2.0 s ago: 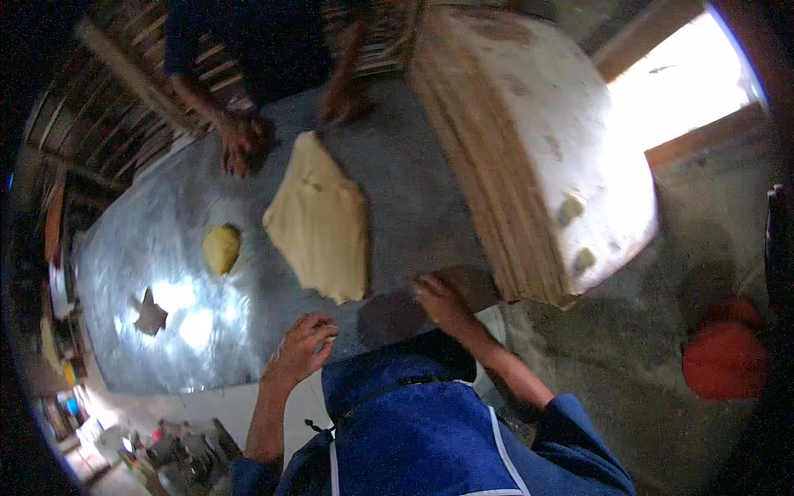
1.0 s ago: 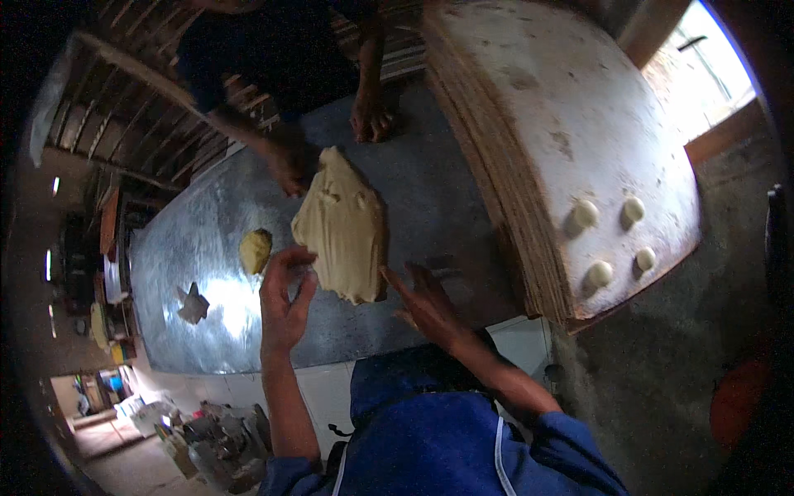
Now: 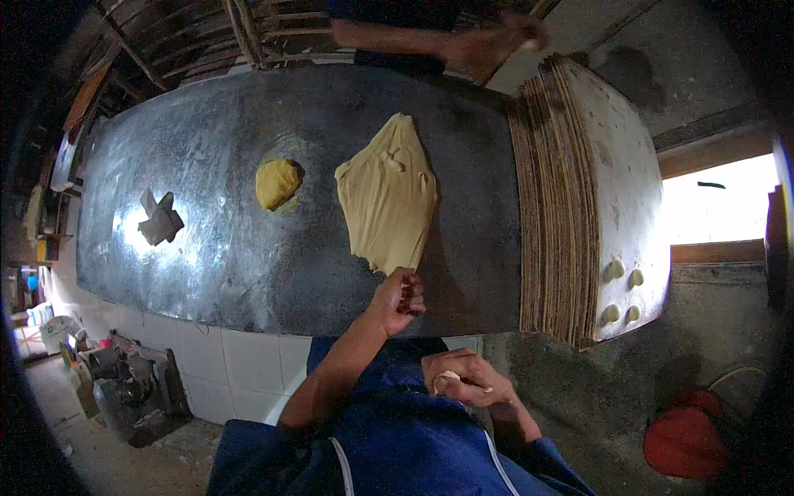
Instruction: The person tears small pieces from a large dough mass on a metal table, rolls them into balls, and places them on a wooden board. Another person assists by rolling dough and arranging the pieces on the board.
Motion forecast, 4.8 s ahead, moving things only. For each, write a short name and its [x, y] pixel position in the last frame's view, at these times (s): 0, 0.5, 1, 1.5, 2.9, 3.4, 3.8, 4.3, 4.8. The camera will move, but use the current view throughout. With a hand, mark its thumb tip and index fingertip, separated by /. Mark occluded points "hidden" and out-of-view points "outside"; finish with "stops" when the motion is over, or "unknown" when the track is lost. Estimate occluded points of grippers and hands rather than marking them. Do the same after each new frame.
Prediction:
small pale dough ball: hidden [388, 295] hidden hidden [410, 239] [652, 282] stops
small pale dough ball: [447, 378] [359, 252] hidden hidden hidden [654, 315] stops
left hand: [410, 271]/[415, 283] [388, 298]/[391, 295] [314, 266]/[303, 254] [336, 272]/[329, 271] [420, 265]/[438, 257] [647, 289]/[675, 272] [414, 203]/[399, 172] [394, 296]/[388, 280] [405, 264]/[408, 276]
right hand: [425, 377]/[411, 363] [353, 251]/[349, 255] [433, 263]/[446, 253] [417, 283]/[429, 278] [433, 297]/[435, 285] [649, 317]/[685, 325] [572, 372]/[606, 347] [389, 265]/[376, 276] [408, 361]/[406, 355]

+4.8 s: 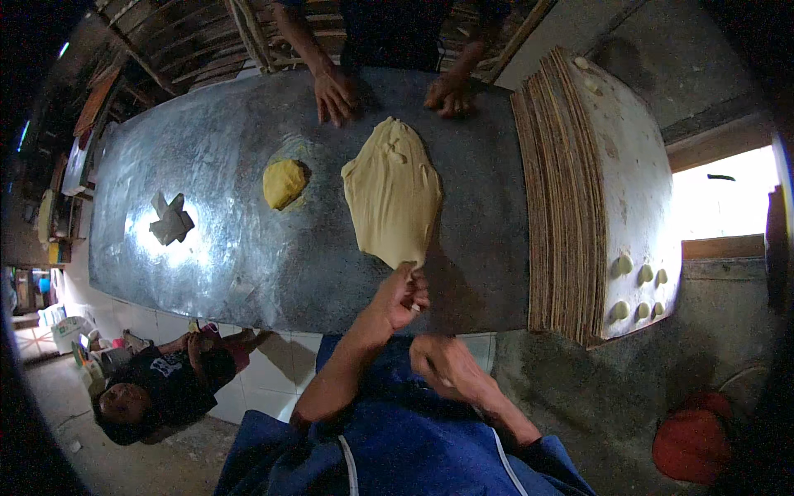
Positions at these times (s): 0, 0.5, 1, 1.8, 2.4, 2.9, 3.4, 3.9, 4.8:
small pale dough ball: hidden [386, 309] hidden hidden hidden [341, 288] [316, 279] [315, 284] [291, 286]
small pale dough ball: [444, 379] [349, 267] [457, 285] hidden hidden [473, 287] [473, 287] [465, 300] hidden
left hand: [411, 262]/[414, 274] [399, 328]/[396, 325] [307, 252]/[299, 243] [336, 245]/[326, 239] [317, 269]/[313, 261] [345, 287]/[333, 267] [328, 285]/[318, 275] [328, 271]/[319, 263] [304, 282]/[298, 267]
right hand: [412, 358]/[410, 352] [341, 255]/[348, 267] [446, 275]/[459, 263] [443, 251]/[452, 250] [458, 277]/[469, 268] [390, 296]/[393, 277] [384, 276]/[386, 257] [437, 294]/[447, 286] [447, 280]/[448, 283]

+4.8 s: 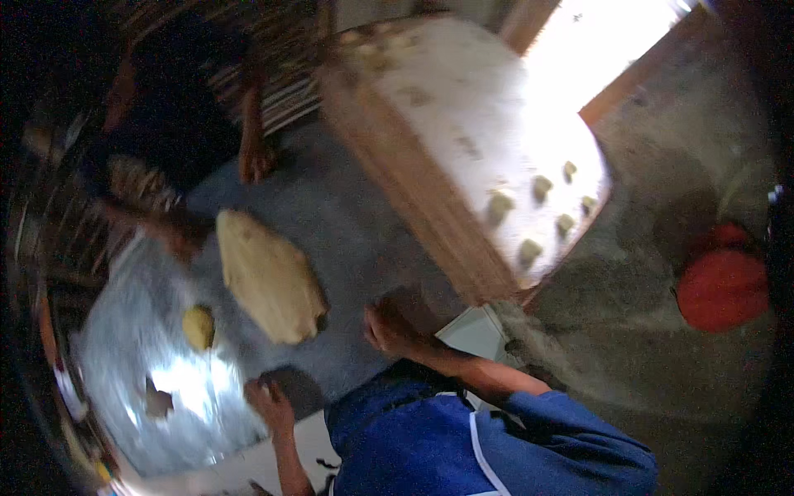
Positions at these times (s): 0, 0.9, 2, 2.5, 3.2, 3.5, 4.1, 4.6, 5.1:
small pale dough ball: [266, 391] [589, 160] stops
small pale dough ball: hidden hidden hidden hidden hidden [270, 367] [299, 382] [270, 370] hidden
small pale dough ball: hidden hidden hidden [277, 349] hidden hidden [384, 321] [337, 297] [353, 310]
left hand: [271, 382]/[258, 374] [589, 164]/[605, 120] [305, 352]/[316, 349] [320, 347]/[321, 348] [269, 351]/[257, 351] [266, 355]/[260, 356] [288, 369]/[282, 364] [275, 375]/[262, 360] [271, 342]/[262, 344]
right hand: [370, 312]/[374, 312] [617, 194]/[657, 189] [308, 338]/[313, 336] [270, 365]/[256, 350] [349, 305]/[348, 278] [374, 304]/[374, 293] [378, 314]/[381, 308] [333, 320]/[333, 311] [359, 300]/[361, 290]

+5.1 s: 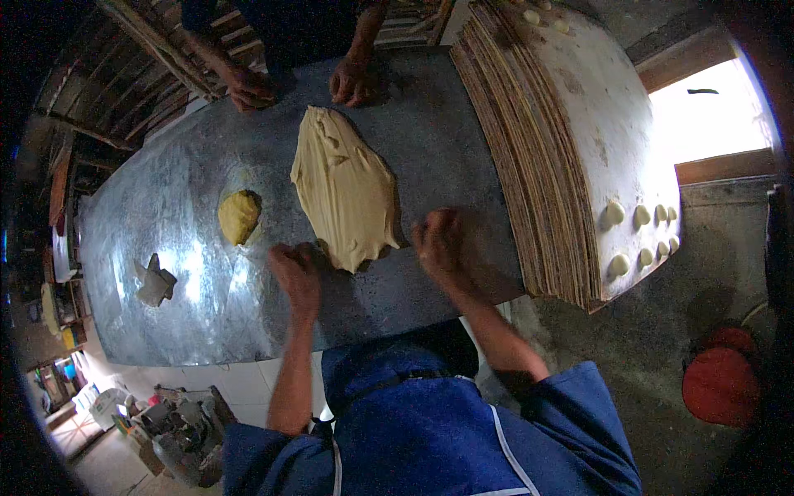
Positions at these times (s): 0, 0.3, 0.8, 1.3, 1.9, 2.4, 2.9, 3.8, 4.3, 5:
small pale dough ball: hidden hidden hidden hidden [452, 232] [675, 203] [681, 207] stops
small pale dough ball: [409, 257] [415, 268] [425, 285] hidden hidden [709, 240] [682, 232] stops
small pale dough ball: hidden hidden hidden hidden hidden hidden hidden [384, 268] [321, 275] [390, 289]
left hand: [309, 262]/[299, 261] [298, 279]/[294, 279] [314, 292]/[305, 282] [284, 304]/[269, 297] [427, 258]/[457, 246] [671, 205]/[688, 194] [503, 143]/[515, 104] [369, 253]/[385, 254] [375, 298]/[370, 297] [306, 267]/[284, 254]
right hand: [419, 250]/[426, 241] [429, 248]/[434, 244] [424, 276]/[432, 264] [441, 254]/[444, 242] [437, 296]/[432, 284] [706, 248]/[730, 253] [471, 326]/[462, 308] [380, 294]/[381, 284] [306, 285]/[303, 280] [405, 262]/[415, 251]

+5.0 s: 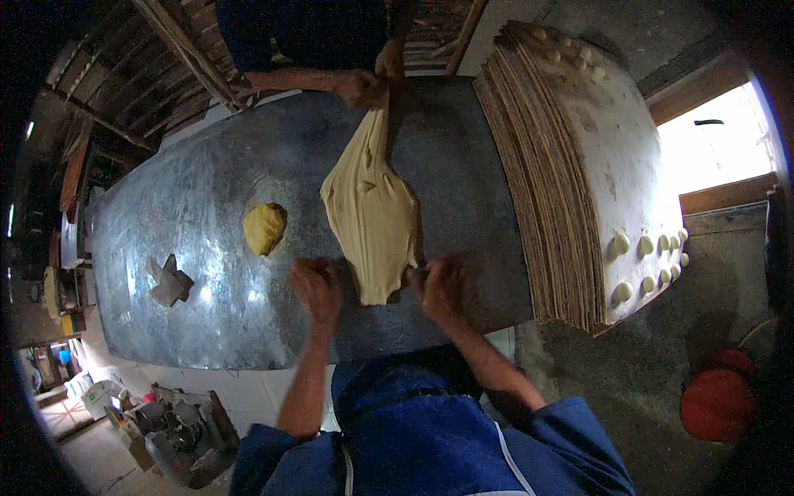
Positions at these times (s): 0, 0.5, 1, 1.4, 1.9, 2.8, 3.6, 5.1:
small pale dough ball: hidden [330, 314] [324, 321] [318, 326] [312, 333] [603, 161] stops
small pale dough ball: [409, 306] [446, 316] hidden hidden hidden [613, 203] stops
left hand: [326, 280]/[306, 266] [330, 293]/[322, 291] [323, 287]/[315, 283] [330, 303]/[322, 292] [317, 342]/[322, 328] [496, 213]/[504, 159] [363, 284]/[359, 262] [352, 337]/[348, 335]
right hand: [423, 283]/[434, 273] [434, 303]/[441, 290] [434, 276]/[444, 270] [435, 290]/[442, 286] [448, 303]/[453, 300] [623, 246]/[660, 214] [577, 168]/[589, 141] [422, 321]/[422, 296]

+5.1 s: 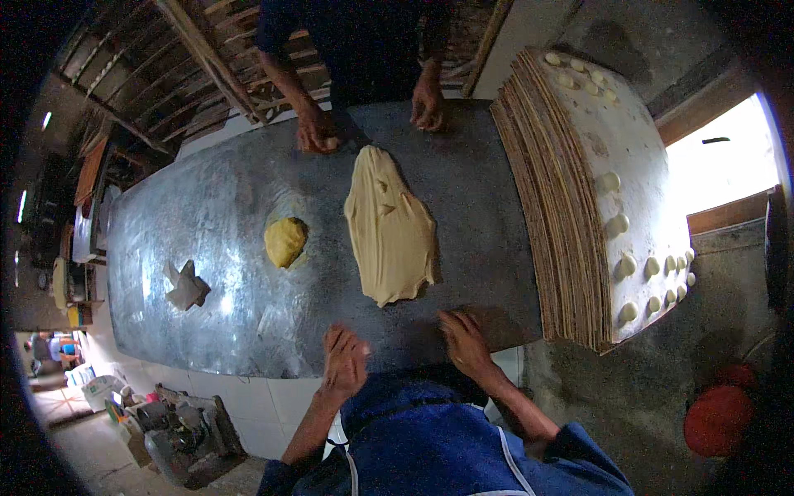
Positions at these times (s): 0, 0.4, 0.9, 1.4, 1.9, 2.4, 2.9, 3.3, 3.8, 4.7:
small pale dough ball: [363, 350] [344, 336] [323, 320] [332, 320] [342, 320] [352, 326] [405, 297] [468, 258] [566, 192] [635, 191]
small pale dough ball: hidden [437, 325] [480, 318] [454, 330] [423, 343] [470, 327] hidden hidden hidden [643, 224]
left hand: [367, 350]/[363, 347] [353, 308]/[340, 297] [335, 304]/[328, 302] [330, 304]/[322, 299] [350, 324]/[342, 308] [356, 312]/[349, 306] [329, 301]/[322, 289] [327, 318]/[317, 303] [574, 216]/[606, 204] [376, 291]/[373, 276]
right hand: [435, 337]/[436, 312] [438, 320]/[447, 305] [466, 310]/[471, 302] [463, 275]/[470, 266] [426, 341]/[430, 330] [457, 318]/[465, 315] [453, 285]/[463, 286] [455, 299]/[460, 292] [505, 315]/[512, 296] [428, 284]/[421, 262]

